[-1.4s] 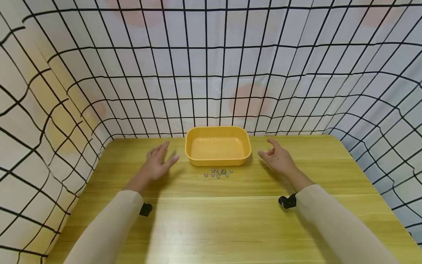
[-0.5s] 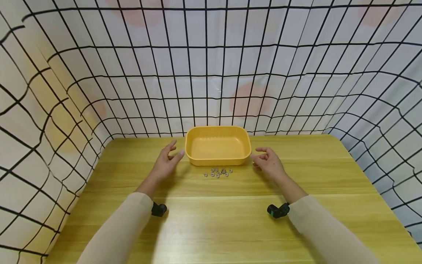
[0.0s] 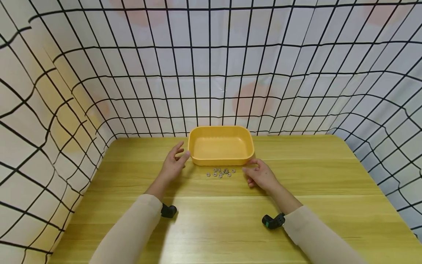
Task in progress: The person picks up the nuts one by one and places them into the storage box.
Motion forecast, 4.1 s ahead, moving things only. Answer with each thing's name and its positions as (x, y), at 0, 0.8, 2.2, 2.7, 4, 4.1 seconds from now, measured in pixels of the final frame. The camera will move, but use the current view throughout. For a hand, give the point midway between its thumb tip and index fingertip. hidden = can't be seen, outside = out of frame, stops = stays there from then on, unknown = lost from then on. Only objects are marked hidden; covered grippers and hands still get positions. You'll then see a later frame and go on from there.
right hand: (247, 166) (237, 171) (234, 175) (234, 176) (231, 179) (231, 179)

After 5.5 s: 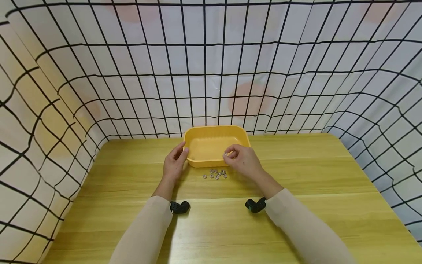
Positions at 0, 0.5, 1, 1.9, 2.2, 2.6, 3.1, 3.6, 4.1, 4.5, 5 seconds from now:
small silver nut: (225, 154) (221, 144) (218, 140) (217, 141) hidden hidden hidden hidden hidden hidden (226, 158)
right hand: (227, 156) (223, 146) (221, 141) (219, 142) (219, 141) (219, 140) (218, 137) (218, 147) (217, 159) (226, 166) (235, 174)

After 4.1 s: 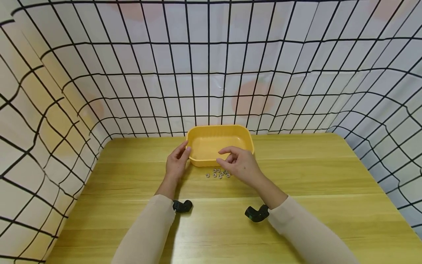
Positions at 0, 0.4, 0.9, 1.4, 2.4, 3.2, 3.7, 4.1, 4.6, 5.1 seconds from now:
small silver nut: (229, 175) (229, 175) (229, 175) (229, 175) (228, 177) (228, 177) (230, 171) (231, 164) (229, 151) (225, 145)
right hand: (220, 158) (229, 165) (238, 174) (233, 178) (229, 179) (230, 180) (232, 174) (233, 167) (232, 154) (228, 147)

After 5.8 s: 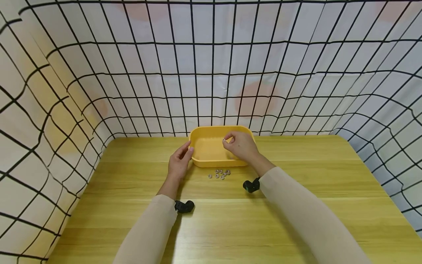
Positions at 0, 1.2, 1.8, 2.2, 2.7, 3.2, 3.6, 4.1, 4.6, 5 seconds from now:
right hand: (227, 142) (227, 140) (226, 138) (229, 137) (232, 153) (235, 173) (233, 174) (229, 175) stops

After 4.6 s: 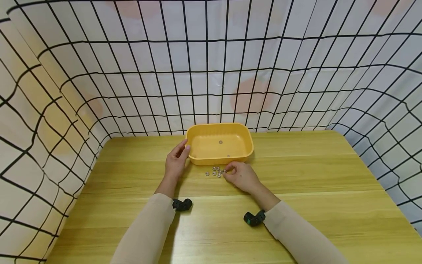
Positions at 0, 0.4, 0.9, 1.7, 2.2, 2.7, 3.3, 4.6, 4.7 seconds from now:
small silver nut: (224, 172) (224, 173) (225, 173) (227, 165) (227, 157) (225, 151) (222, 143) (221, 139) (221, 139)
right hand: (226, 173) (227, 174) (227, 174) (230, 168) (230, 160) (228, 152) (225, 145) (224, 140) (224, 140)

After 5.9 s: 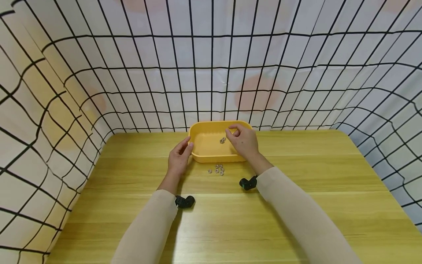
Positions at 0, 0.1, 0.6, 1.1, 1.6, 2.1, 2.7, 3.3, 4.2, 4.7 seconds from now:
small silver nut: (222, 173) (222, 173) (222, 173) (222, 173) (222, 173) (222, 173) (220, 174) (220, 174) (224, 165) (230, 156)
right hand: (229, 130) (229, 129) (227, 145) (230, 163) (229, 175) (224, 175) (222, 176) (222, 177) (227, 167) (232, 158)

